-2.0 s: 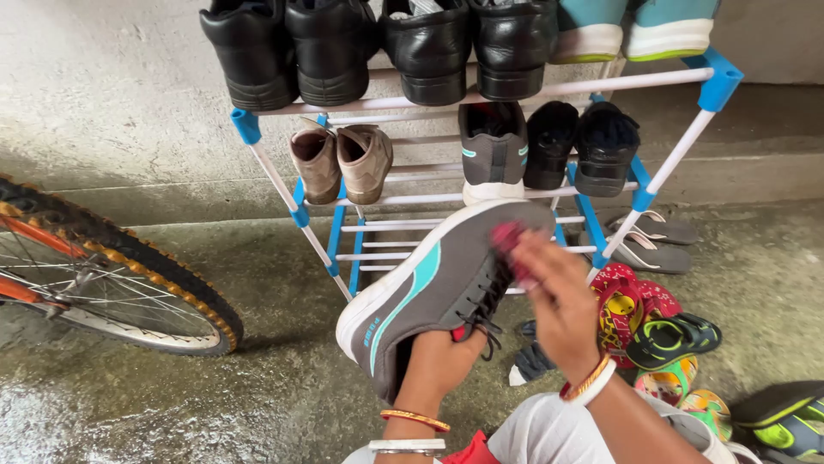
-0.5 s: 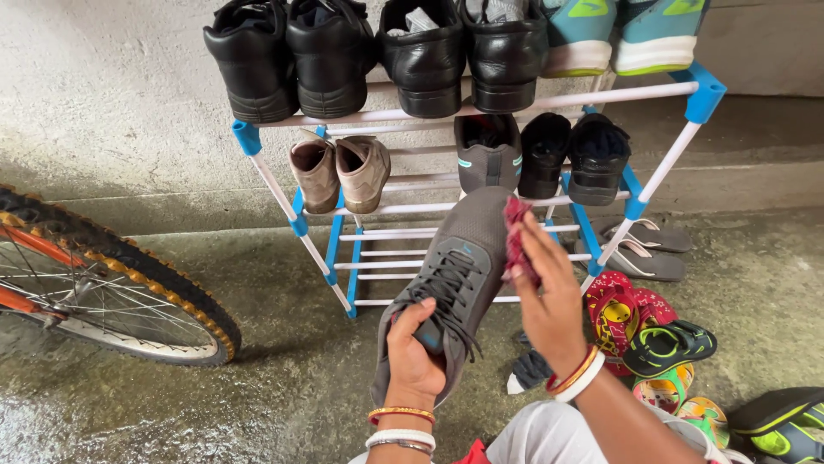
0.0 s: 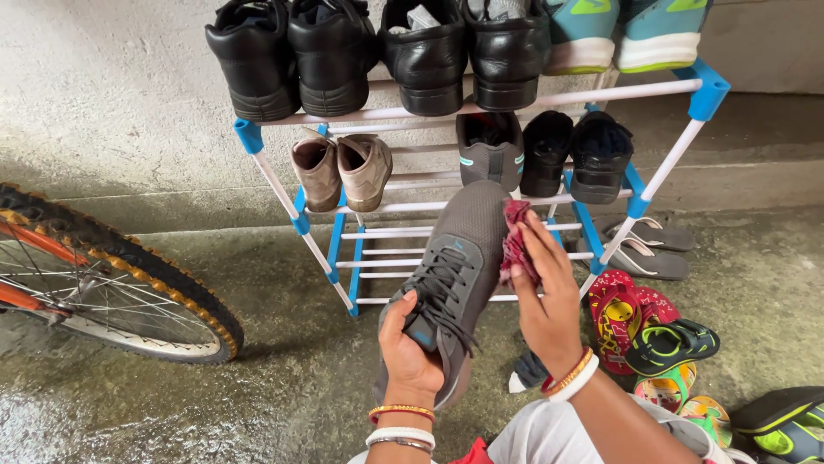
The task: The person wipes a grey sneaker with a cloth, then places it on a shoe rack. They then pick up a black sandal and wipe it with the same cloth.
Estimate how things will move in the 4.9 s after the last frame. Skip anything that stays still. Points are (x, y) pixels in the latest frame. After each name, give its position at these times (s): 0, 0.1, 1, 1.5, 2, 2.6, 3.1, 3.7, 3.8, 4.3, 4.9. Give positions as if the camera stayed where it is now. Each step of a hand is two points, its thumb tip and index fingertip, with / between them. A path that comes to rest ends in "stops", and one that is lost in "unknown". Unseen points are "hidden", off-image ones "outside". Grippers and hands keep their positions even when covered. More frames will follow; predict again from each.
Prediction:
grey sneaker with teal stripe: (451, 281) (447, 280) (438, 277) (433, 279) (426, 279) (412, 279) (401, 276) (401, 271) (404, 271) (400, 274) (391, 276)
dark red cloth: (515, 242) (502, 246) (482, 285) (484, 289) (459, 324) (454, 345) (451, 361) (456, 362) (468, 351) (463, 327) (475, 342)
left hand: (408, 295)/(427, 280) (407, 295)/(425, 281) (392, 296)/(411, 280) (388, 299)/(408, 280) (383, 295)/(405, 275) (370, 297)/(390, 275) (359, 299)/(379, 274) (357, 297)/(374, 273) (358, 302)/(376, 275) (357, 302)/(373, 274) (345, 303)/(366, 273)
right hand: (515, 271)/(518, 232) (504, 278)/(506, 237) (490, 316)/(489, 273) (492, 317)/(486, 276) (475, 361)/(462, 319) (469, 370)/(455, 333) (465, 387)/(450, 346) (467, 386)/(458, 347) (472, 369)/(471, 332) (473, 345)/(469, 305) (498, 351)/(473, 329)

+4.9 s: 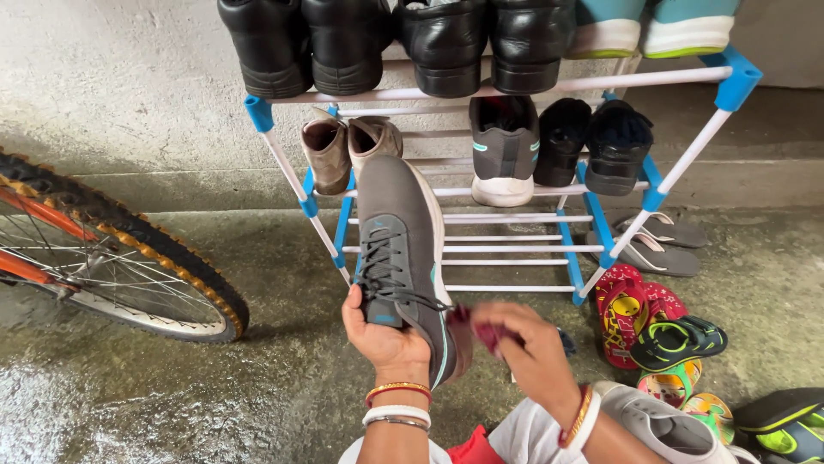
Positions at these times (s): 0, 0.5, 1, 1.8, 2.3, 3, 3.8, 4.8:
grey sneaker with teal stripe: (399, 263) (396, 262) (415, 264) (425, 262) (417, 270) (419, 271) (422, 276) (416, 274)
dark red cloth: (482, 331) (473, 344) (452, 340) (480, 293) (476, 291) (450, 297) (449, 306) (467, 316)
left hand: (352, 289)/(374, 258) (347, 285)/(370, 258) (372, 278)/(397, 258) (391, 271)/(415, 251) (393, 275)/(413, 262) (387, 273)/(413, 257) (418, 290)/(426, 279) (401, 296)/(411, 286)
right hand: (504, 341)/(480, 319) (489, 353)/(463, 331) (471, 365)/(452, 333) (503, 315)/(484, 285) (499, 315)/(483, 281) (485, 325)/(458, 296) (477, 337)/(456, 306) (477, 339)/(469, 303)

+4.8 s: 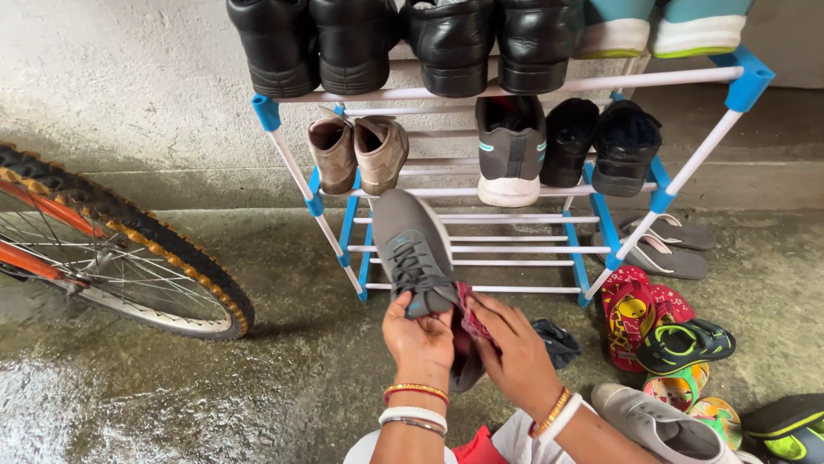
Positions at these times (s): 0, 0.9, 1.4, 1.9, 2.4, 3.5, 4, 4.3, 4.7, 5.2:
grey sneaker with teal stripe: (420, 273) (391, 278) (388, 273) (404, 270) (427, 258) (408, 256) (395, 259) (387, 260) stops
dark red cloth: (471, 316) (449, 307) (449, 355) (477, 308) (494, 319) (456, 322) (463, 315) (453, 351) (463, 335) (482, 344)
left hand: (405, 295)/(415, 286) (379, 295)/(390, 282) (377, 292)/(389, 279) (367, 285)/(381, 270) (375, 273)/(396, 255) (352, 289)/(377, 257) (343, 301)/(359, 265) (334, 301)/(351, 263) stops
right hand: (482, 339)/(473, 303) (470, 332)/(454, 292) (468, 372)/(444, 343) (498, 330)/(482, 296) (511, 340)/(494, 308) (471, 352)/(456, 312) (484, 347)/(470, 303) (475, 378)/(449, 340) (472, 365)/(462, 319) (491, 350)/(481, 314)

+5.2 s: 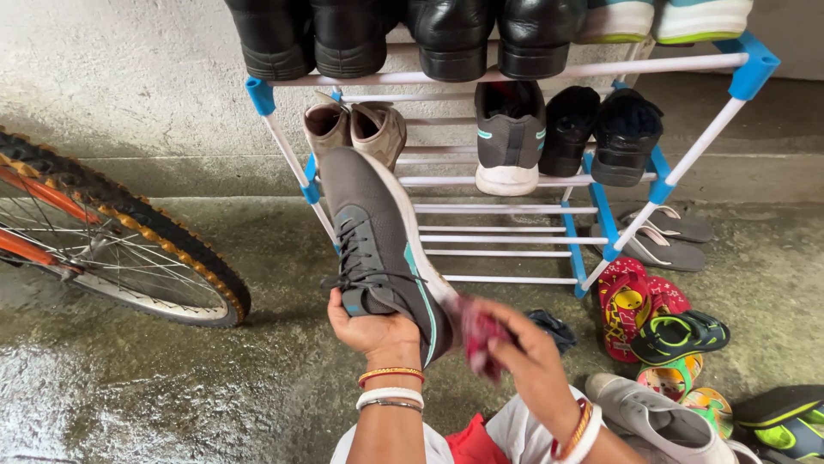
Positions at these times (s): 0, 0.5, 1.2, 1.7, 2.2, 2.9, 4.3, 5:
grey sneaker with teal stripe: (384, 253) (408, 249) (439, 248) (451, 255) (441, 263) (436, 277) (439, 285) (429, 286)
dark red cloth: (482, 338) (486, 324) (511, 252) (501, 226) (511, 262) (549, 224) (479, 235) (430, 294)
left hand: (332, 294)/(348, 259) (357, 283)/(380, 251) (399, 278)/(412, 264) (438, 280)/(438, 277) (473, 296)/(475, 304) (485, 322)/(486, 311) (489, 335)/(490, 321) (500, 327)/(505, 309)
right hand: (491, 344)/(481, 308) (497, 330)/(486, 296) (520, 279)/(518, 234) (523, 254)/(507, 220) (537, 280)/(505, 250) (556, 250)/(552, 206) (501, 267)/(480, 225) (469, 318)/(427, 300)

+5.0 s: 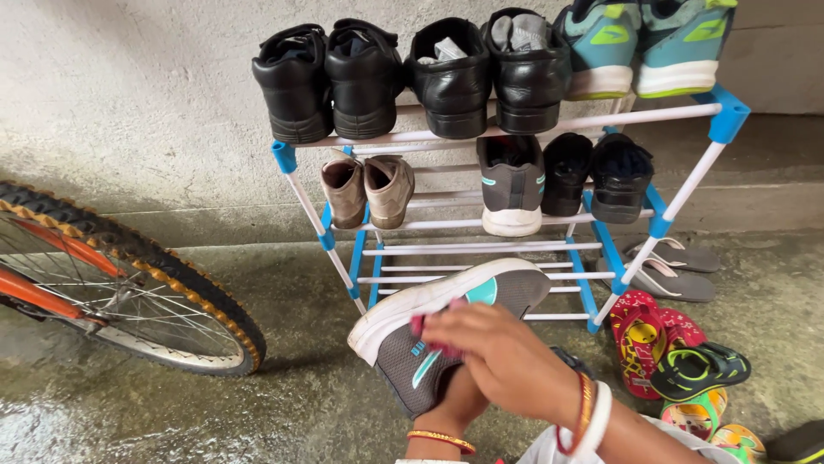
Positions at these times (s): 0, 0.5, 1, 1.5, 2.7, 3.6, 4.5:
grey sneaker with teal stripe: (431, 322) (430, 332) (439, 321) (444, 312) (461, 323) (451, 322) (439, 330)
dark red cloth: (431, 330) (406, 329) (493, 288) (512, 284) (500, 293) (474, 311) (490, 331)
left hand: (502, 360)/(505, 342) (502, 358)/(501, 338) (485, 358)/(488, 343) (484, 347)/(485, 331) (468, 333)/(473, 328) (413, 304)/(444, 294) (436, 317)/(443, 313)
right hand: (469, 352)/(429, 336) (437, 352)/(404, 335) (498, 306)/(484, 270) (521, 304)/(509, 268) (525, 318)/(499, 283) (497, 342)/(470, 312) (510, 349)/(488, 323)

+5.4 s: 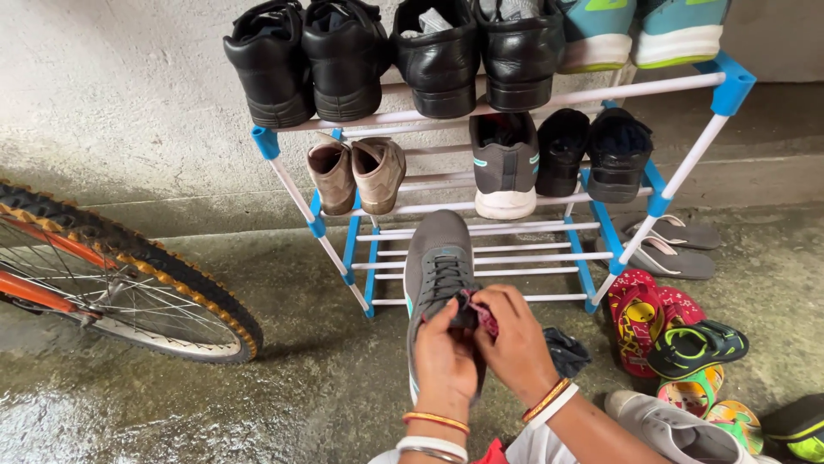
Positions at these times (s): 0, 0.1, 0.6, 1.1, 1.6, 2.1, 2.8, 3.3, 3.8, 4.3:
grey sneaker with teal stripe: (440, 286) (439, 291) (413, 281) (411, 281) (414, 275) (440, 283) (437, 311) (435, 323) (425, 315) (427, 311)
dark red cloth: (484, 317) (486, 307) (478, 333) (456, 349) (453, 339) (460, 293) (455, 313) (469, 300) (487, 348) (484, 372)
left hand: (447, 303)/(450, 295) (443, 307)/(446, 299) (383, 312)/(398, 294) (376, 312)/(392, 293) (383, 314)/(399, 294) (391, 301)/(421, 284) (397, 303)/(422, 295) (411, 302)/(430, 310) (393, 307)/(414, 308) (397, 314)/(413, 311)
right hand: (484, 328)/(479, 297) (484, 317)/(481, 289) (490, 337)/(472, 320) (483, 370)/(453, 337) (478, 362)/(453, 326) (481, 321)/(463, 281) (486, 343)/(456, 307) (496, 327)/(469, 290) (496, 360)/(481, 336) (493, 378)/(475, 359)

